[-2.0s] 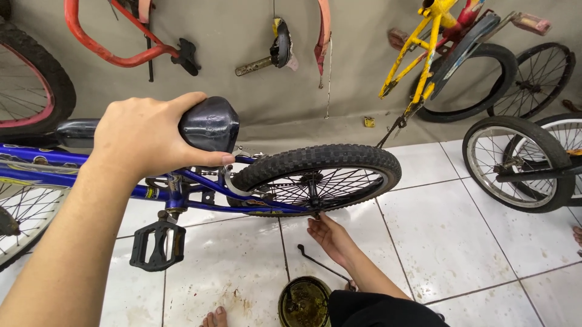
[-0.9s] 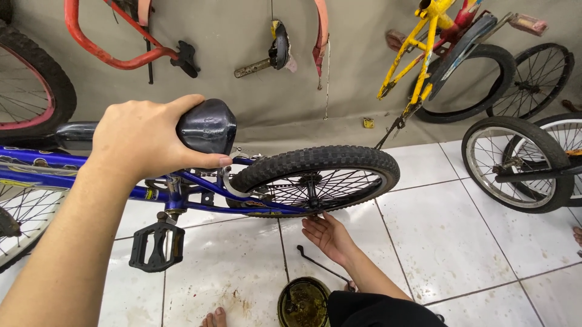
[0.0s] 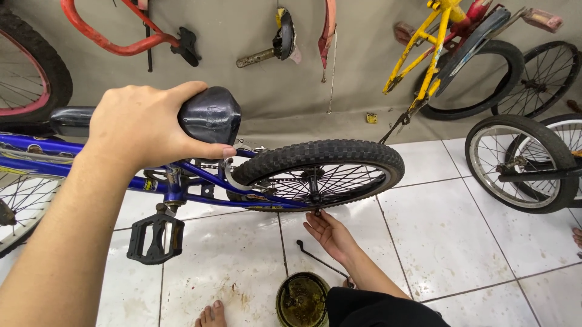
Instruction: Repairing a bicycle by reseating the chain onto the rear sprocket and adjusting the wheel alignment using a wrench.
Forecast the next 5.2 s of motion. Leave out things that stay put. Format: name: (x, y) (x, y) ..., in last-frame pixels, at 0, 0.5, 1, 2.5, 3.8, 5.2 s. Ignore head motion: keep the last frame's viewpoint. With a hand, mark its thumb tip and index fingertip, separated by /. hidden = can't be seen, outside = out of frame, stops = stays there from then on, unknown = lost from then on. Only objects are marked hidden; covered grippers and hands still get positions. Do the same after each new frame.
left hand: (234, 159)/(195, 91) (236, 160)/(197, 89) (236, 162)/(197, 92) (235, 163)/(196, 93) (235, 156)/(195, 91) (241, 143)/(177, 122)
right hand: (324, 211)/(312, 213) (326, 210)/(313, 212) (324, 211)/(314, 213) (313, 216)/(318, 217) (321, 212)/(314, 217) (335, 223)/(330, 219)

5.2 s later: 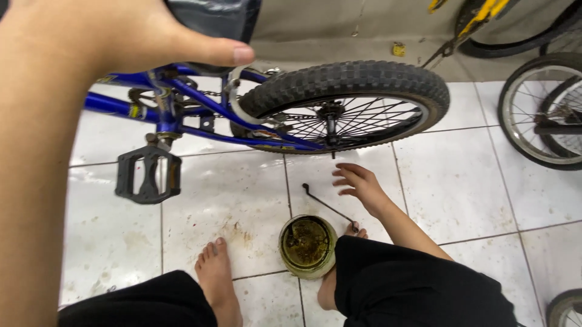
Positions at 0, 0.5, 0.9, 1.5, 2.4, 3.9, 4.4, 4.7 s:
left hand: (249, 58)/(164, 19) (241, 69)/(159, 8) (242, 75)/outside (248, 73)/outside (248, 65)/(186, 21) unknown
right hand: (343, 171)/(337, 167) (334, 157)/(328, 158) (332, 156)/(329, 160) (334, 171)/(329, 174) (352, 213)/(352, 217) (337, 110)/(330, 112) (333, 107)/(331, 110) (339, 84)/(329, 81)

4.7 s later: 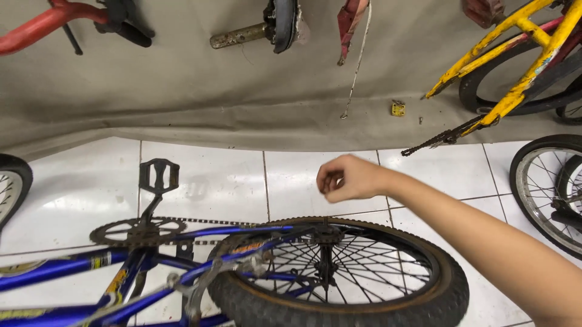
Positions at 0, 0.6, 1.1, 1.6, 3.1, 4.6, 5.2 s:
black-spoked bicycle wheel: hidden outside outside outside (339, 264) (322, 309) (323, 323)
right hand: (333, 198)/(321, 191) outside outside outside/(358, 284) (434, 278)/(449, 262) (372, 304)/(388, 288) (373, 314)/(387, 302)

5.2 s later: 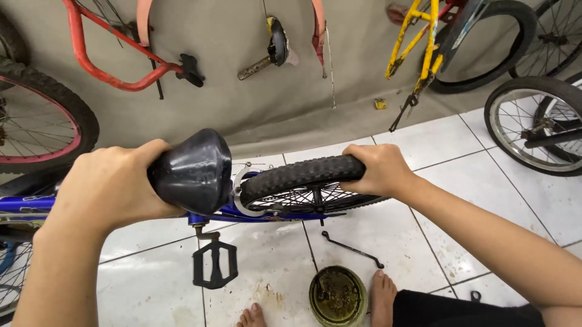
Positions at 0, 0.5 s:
left hand: (184, 205)/(155, 171) (157, 212)/(131, 171)
right hand: (346, 177)/(347, 161) (377, 176)/(376, 160)

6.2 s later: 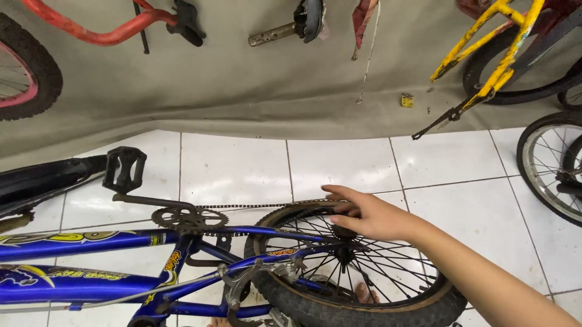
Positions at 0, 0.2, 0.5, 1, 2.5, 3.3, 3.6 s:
blue bicycle: hidden hidden (160, 281) outside (132, 223) (114, 243) (114, 243)
black-spoked bicycle wheel: hidden hidden (359, 282) (388, 267) (406, 263) (404, 294) (408, 300)
bicycle chain: (264, 205) (261, 215) (255, 234) (259, 297) hidden hidden hidden
right hand: (336, 222)/(328, 191) (382, 314)/(362, 281) outside/(392, 316) (485, 311)/(467, 290) (494, 312)/(483, 291) outside/(473, 308) (455, 326)/(486, 296)

